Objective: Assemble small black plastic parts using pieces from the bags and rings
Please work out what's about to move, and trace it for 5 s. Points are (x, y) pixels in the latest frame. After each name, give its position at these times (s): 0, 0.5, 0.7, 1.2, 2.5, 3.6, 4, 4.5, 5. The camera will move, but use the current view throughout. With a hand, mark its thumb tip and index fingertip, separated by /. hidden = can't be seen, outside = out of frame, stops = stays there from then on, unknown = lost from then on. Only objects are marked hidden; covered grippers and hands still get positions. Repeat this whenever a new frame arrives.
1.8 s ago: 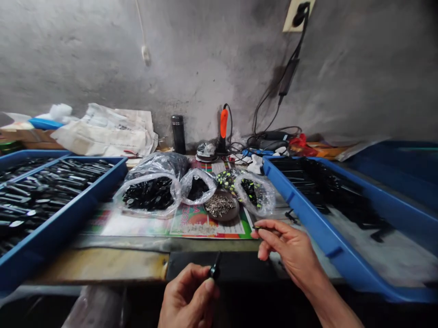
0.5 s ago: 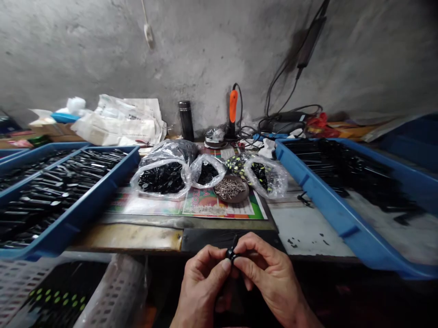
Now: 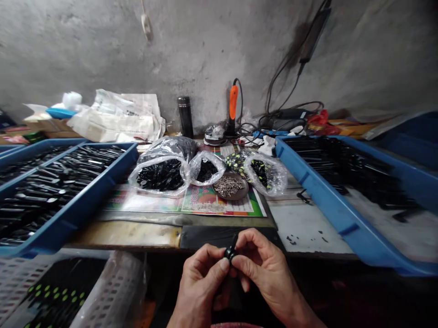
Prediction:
black plastic handle assembly: (231, 253) (231, 254) (231, 254) (230, 254) (225, 251) (219, 249) (216, 247) (211, 245) (207, 243)
left hand: (229, 257)/(226, 260) (231, 259)/(227, 262) (230, 259)/(226, 261) (230, 258)/(225, 261) (225, 254)/(223, 257) (218, 252)/(221, 255) (216, 251)/(218, 254) (209, 248)/(213, 250) (205, 246)/(210, 250)
right hand: (230, 255)/(238, 254) (228, 256)/(240, 243) (228, 258)/(240, 246) (228, 258)/(241, 254) (232, 255)/(230, 250) (226, 257)/(224, 247) (220, 249)/(223, 245) (216, 249)/(216, 243) (209, 241)/(214, 216)

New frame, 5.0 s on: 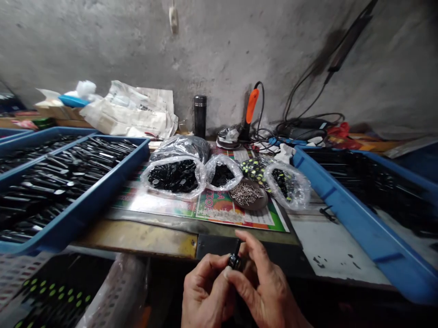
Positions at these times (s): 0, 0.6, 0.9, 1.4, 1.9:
left hand: (234, 265)/(233, 267) (233, 270)/(232, 271) (230, 272)/(229, 272) stops
right hand: (238, 259)/(241, 230) (232, 256)/(234, 228) (231, 261)/(233, 231) (232, 271)/(233, 266) (231, 271)/(232, 271)

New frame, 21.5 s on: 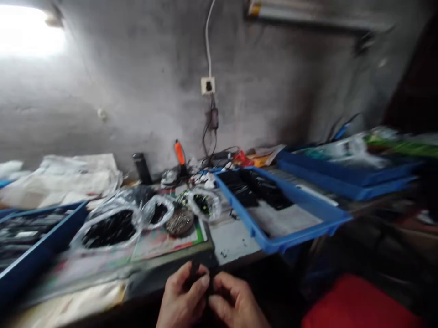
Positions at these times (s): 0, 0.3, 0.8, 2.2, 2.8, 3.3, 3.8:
long black plastic handle piece: (194, 273) (188, 273) (185, 280) (191, 291) (194, 288) hidden hidden
thin black plastic strip: (211, 284) (204, 292) (202, 303) (202, 304) (200, 295) hidden hidden
left hand: (218, 280)/(207, 284) (205, 272)/(200, 277) (203, 278)/(198, 282) (195, 291)/(197, 306) (199, 291)/(203, 313) unknown
right hand: (204, 298)/(204, 305) (202, 294)/(203, 306) (197, 300)/(198, 312) (194, 299)/(194, 295) (192, 302)/(190, 294) (290, 182)/(289, 187) (241, 254)/(239, 253)

